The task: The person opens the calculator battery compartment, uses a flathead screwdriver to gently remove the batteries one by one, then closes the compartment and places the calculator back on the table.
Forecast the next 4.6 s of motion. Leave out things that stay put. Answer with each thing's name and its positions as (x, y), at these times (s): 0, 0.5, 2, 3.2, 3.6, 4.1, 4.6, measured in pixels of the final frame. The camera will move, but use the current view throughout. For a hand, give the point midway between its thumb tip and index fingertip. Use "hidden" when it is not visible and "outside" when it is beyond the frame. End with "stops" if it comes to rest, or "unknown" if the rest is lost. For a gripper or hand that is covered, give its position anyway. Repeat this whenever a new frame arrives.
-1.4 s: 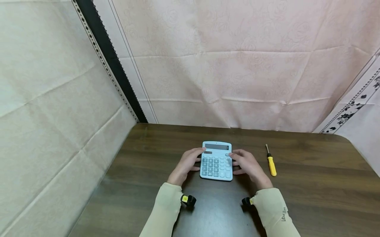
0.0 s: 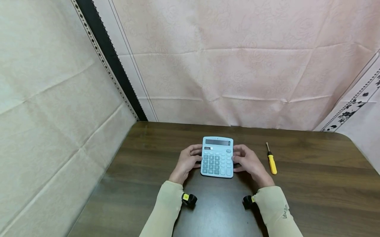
light blue calculator: (217, 157) (218, 156) (218, 151) (218, 150) (218, 150) (218, 147) (218, 147)
left hand: (201, 151) (202, 149) (202, 144) stops
right hand: (231, 153) (230, 150) (232, 145) stops

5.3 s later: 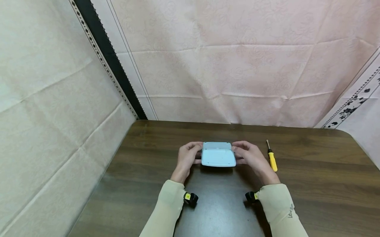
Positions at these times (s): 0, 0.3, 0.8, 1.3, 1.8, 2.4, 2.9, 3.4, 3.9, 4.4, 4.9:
left hand: (201, 145) (204, 147) (207, 152) (208, 151) (208, 152) (209, 152) (208, 150) (212, 154) stops
right hand: (231, 145) (230, 149) (229, 153) (229, 154) (230, 155) (230, 156) (227, 151) (221, 154) (219, 157) stops

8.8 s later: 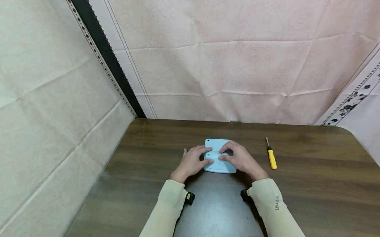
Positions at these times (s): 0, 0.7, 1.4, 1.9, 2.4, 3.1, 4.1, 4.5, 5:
light blue battery cover: (218, 157) (218, 157) (219, 156) (220, 156) (220, 156) (226, 154) (234, 153) (238, 152) (239, 152)
right hand: (218, 156) (218, 155) (218, 155) (218, 153) (219, 152) (226, 149) (233, 147) (237, 147) (238, 147)

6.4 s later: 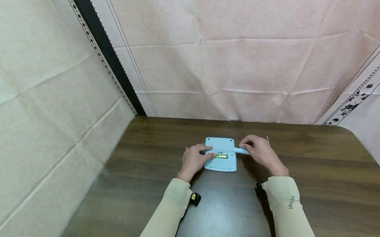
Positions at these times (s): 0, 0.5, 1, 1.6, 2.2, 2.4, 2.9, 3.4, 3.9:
light blue battery cover: (242, 151) (244, 151) (245, 151) (247, 155) stops
right hand: (240, 146) (242, 146) (244, 146) (245, 150) (246, 152) (246, 152) (244, 151) (249, 146) (257, 144)

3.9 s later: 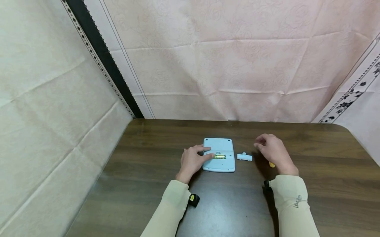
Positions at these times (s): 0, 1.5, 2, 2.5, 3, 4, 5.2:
yellow-handled screwdriver: (271, 164) (269, 152) (269, 153) (269, 151) (269, 145) (271, 134) (269, 133)
right hand: (254, 144) (266, 159) (268, 161) (270, 158) (273, 153) (273, 130) (271, 126)

